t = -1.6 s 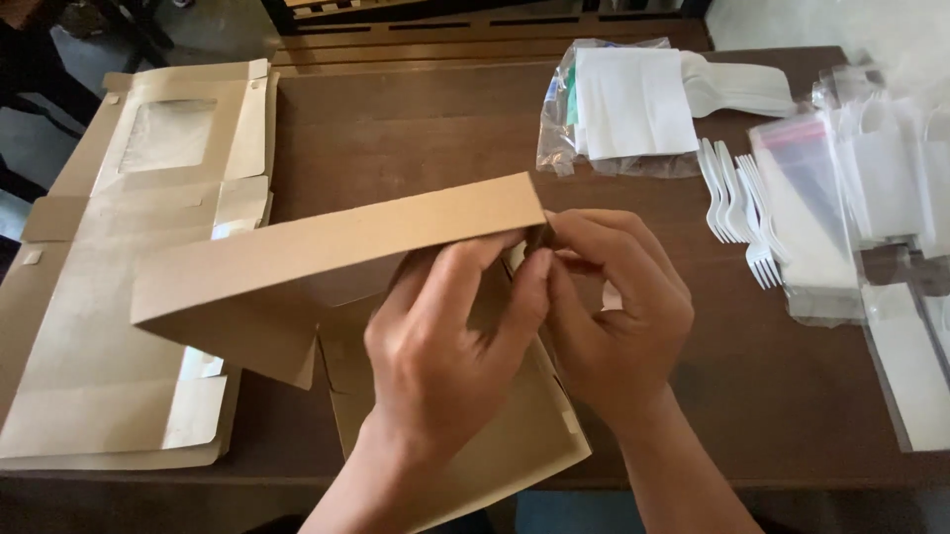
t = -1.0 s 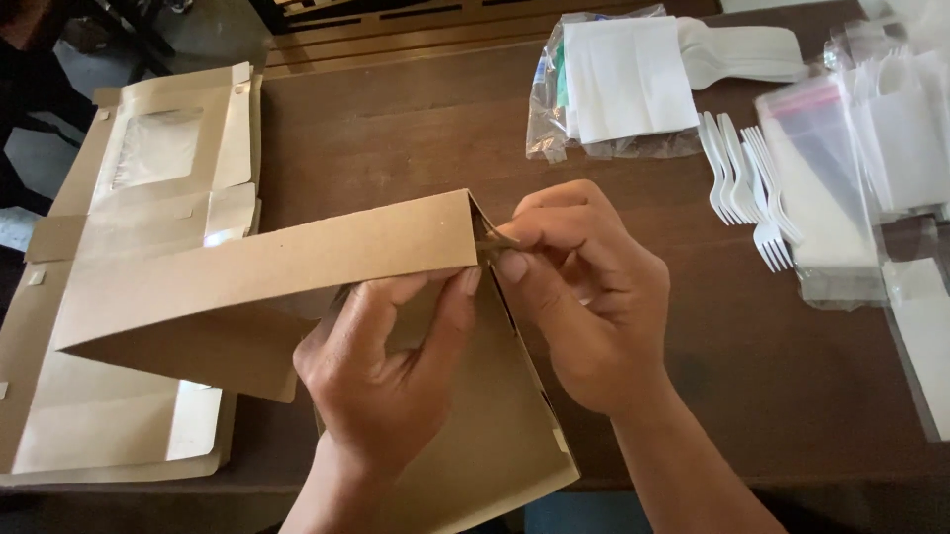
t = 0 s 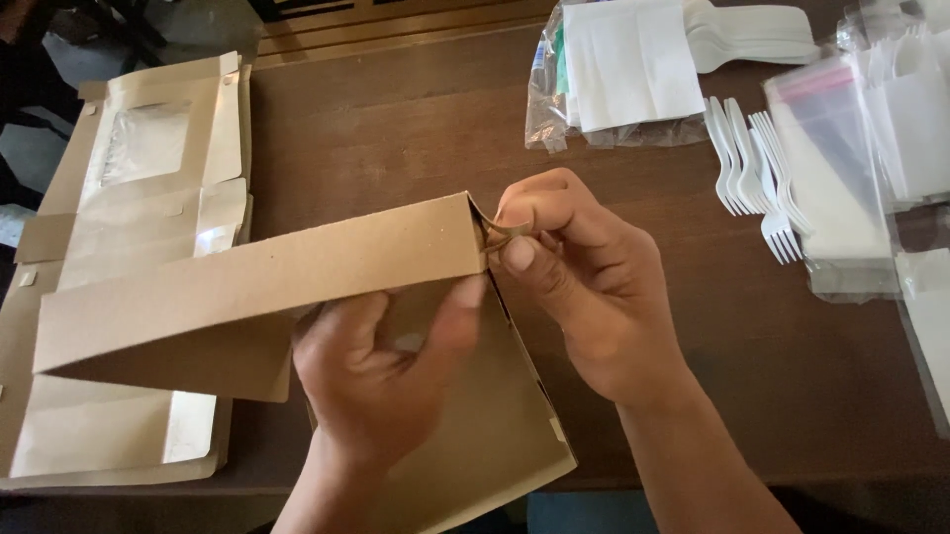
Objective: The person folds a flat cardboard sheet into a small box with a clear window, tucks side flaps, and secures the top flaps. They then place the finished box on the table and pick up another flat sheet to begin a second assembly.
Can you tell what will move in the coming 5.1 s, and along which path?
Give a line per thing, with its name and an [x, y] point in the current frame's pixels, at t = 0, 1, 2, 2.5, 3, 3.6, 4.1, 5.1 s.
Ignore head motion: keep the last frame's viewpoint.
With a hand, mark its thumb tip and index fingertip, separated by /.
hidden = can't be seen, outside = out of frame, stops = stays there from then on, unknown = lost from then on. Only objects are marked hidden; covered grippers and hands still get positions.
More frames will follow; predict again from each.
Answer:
brown cardboard box with clear window: [356, 349] [355, 346] [349, 343] [344, 344] [342, 341] [335, 351] stops
left hand: [469, 275]/[444, 258] [462, 262]/[451, 241] [455, 259]/[453, 240] [455, 257]/[463, 255] [468, 272]/[460, 261] [440, 269]/[450, 248] [432, 262]/[457, 282] [436, 259]/[457, 283]
right hand: [516, 247]/[494, 235] [508, 246]/[501, 242] [495, 260]/[503, 244] [487, 280]/[497, 247] [497, 267]/[485, 254] [489, 273]/[484, 231] [491, 272]/[497, 237] [508, 248]/[499, 240]

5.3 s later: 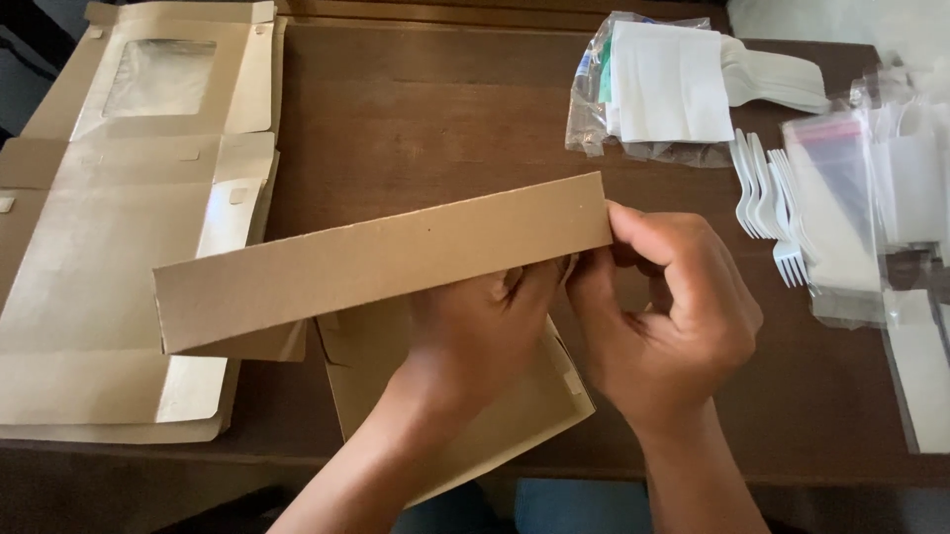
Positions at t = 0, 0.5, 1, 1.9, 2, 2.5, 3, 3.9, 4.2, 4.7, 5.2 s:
brown cardboard box with clear window: [416, 314] [424, 295] [431, 283] [498, 263] [500, 265] [519, 272] [509, 267] [439, 276] [448, 278] [460, 280] [467, 278]
left hand: [558, 235]/[573, 256] [571, 251]/[583, 199] [338, 284]/[261, 220] [332, 211]/[370, 212] [340, 221]/[373, 220] [374, 257]/[389, 228] [358, 246]/[374, 216] [275, 120]/[325, 119] [288, 116]/[330, 115] [291, 146]/[341, 136] [297, 191]/[346, 183]
right hand: [606, 230]/[606, 221] [621, 183]/[627, 169] [599, 96]/[595, 52] [620, 37]/[603, 58] [631, 40]/[614, 62] [613, 34]/[630, 59] [602, 47]/[622, 61] [588, 189]/[621, 144] [603, 190]/[627, 144] [598, 175]/[655, 135] [646, 122]/[665, 118]

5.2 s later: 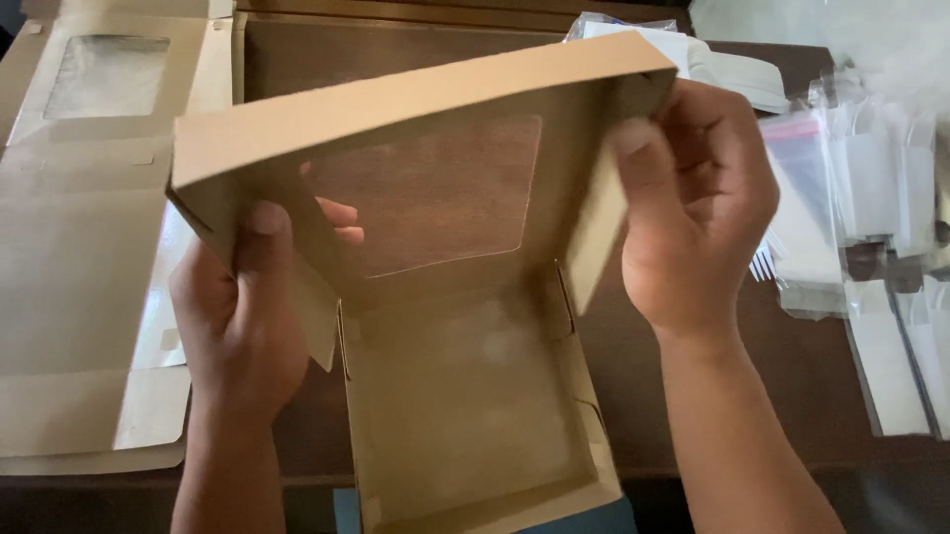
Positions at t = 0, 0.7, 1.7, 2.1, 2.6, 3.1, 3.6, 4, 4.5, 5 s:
brown cardboard box with clear window: [448, 289] [467, 269] [480, 246] [499, 306] [499, 330] [484, 278] [446, 170] [447, 171] [458, 171] [458, 172]
left hand: [260, 203]/[315, 192] [292, 191]/[352, 202] [332, 249]/[330, 290] [346, 291]/[356, 237] [327, 325]/[321, 250] [407, 412]/[382, 341] [355, 237]/[360, 206] [356, 242]/[358, 205] [387, 282]/[354, 217] [392, 280]/[366, 229]
right hand: [630, 126]/[647, 122] [659, 61]/[670, 59] [584, 206]/[579, 200] [570, 263]/[552, 198] [598, 277]/[581, 199] [612, 351]/[596, 299] [555, 212]/[547, 187] [554, 211]/[544, 184] [564, 209]/[553, 180] [564, 203]/[553, 176]

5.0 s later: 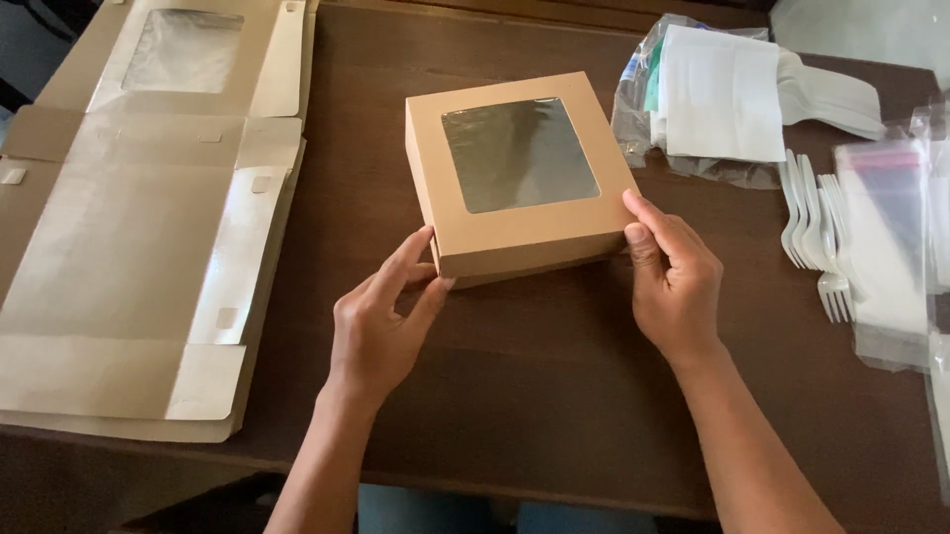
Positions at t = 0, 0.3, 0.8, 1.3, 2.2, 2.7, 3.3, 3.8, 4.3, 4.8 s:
brown cardboard box with clear window: [521, 175] [519, 176] [518, 179] [520, 172] [519, 176] [525, 204] [523, 216] [530, 239] [533, 233] [525, 236]
left hand: [444, 281]/[426, 227] [438, 286]/[427, 237] [430, 263]/[424, 235] [443, 244]/[424, 227] [433, 255]/[427, 206] [461, 213]/[427, 152] [439, 147]/[444, 117] [433, 170]/[444, 117] [433, 162]/[443, 137] [429, 164]/[442, 139]
right hand: [634, 219]/[625, 190] [630, 229]/[624, 200] [618, 243]/[620, 203] [627, 256]/[650, 187] [636, 227]/[626, 203] [628, 250]/[636, 190] [633, 256]/[635, 194] [586, 167]/[620, 108] [612, 178]/[621, 138] [633, 320]/[645, 246]

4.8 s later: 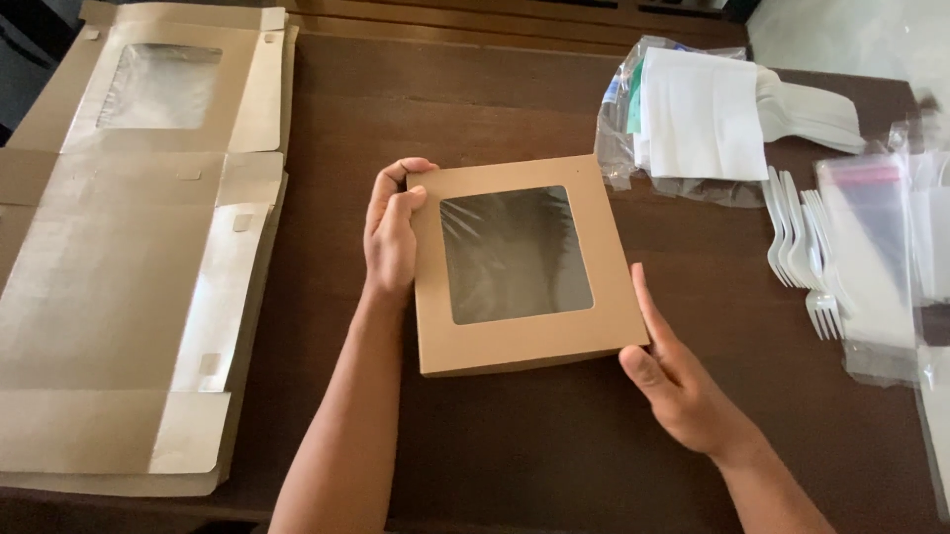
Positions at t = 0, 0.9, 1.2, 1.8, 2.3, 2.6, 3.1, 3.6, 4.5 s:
brown cardboard box with clear window: [517, 264] [526, 254] [520, 275] [510, 251] [503, 251] [526, 267] [517, 272] [499, 260] [495, 294]
left hand: [417, 198]/[430, 172] [416, 225]/[426, 191] [428, 292]/[432, 213] [424, 290]/[395, 230] [395, 229]/[334, 178] [411, 264]/[427, 246] [425, 305]/[417, 243] [409, 319]/[384, 271] [420, 275]/[429, 234]
right hand: [629, 353]/[638, 273] [647, 257]/[679, 223] [639, 190]/[655, 169] [600, 308]/[619, 247] [625, 257]/[614, 222] [644, 223]/[656, 179] [601, 245]/[627, 194] [600, 310]/[610, 254] [618, 239]/[596, 211]

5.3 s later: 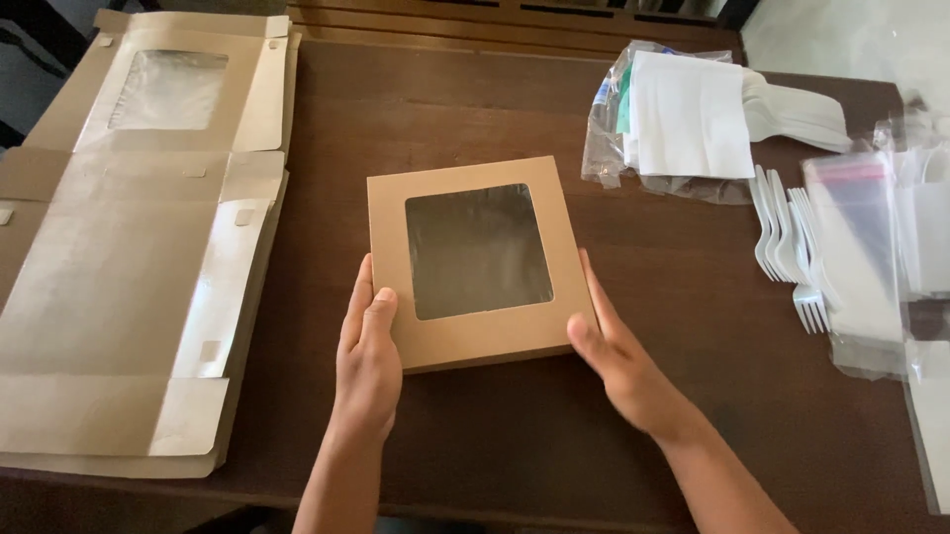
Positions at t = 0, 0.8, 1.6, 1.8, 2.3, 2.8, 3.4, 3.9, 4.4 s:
brown cardboard box with clear window: [478, 263] [467, 277] [487, 295] [492, 296] [469, 267] [481, 264] [505, 289] [501, 290] [504, 311]
left hand: [391, 299]/[376, 258] [397, 327]/[318, 290] [395, 336]/[387, 274] [401, 344]/[387, 283] [399, 332]/[367, 280] [475, 370]/[404, 325] [430, 292]/[403, 229] [412, 311]/[386, 269] [403, 347]/[305, 290]
right hand: [566, 319]/[580, 250] [588, 258]/[580, 232] [591, 205]/[582, 236] [590, 208]/[587, 198] [588, 291]/[562, 244] [613, 283]/[626, 245] [601, 253]/[629, 208] [578, 366]/[608, 285] [617, 330]/[611, 262]

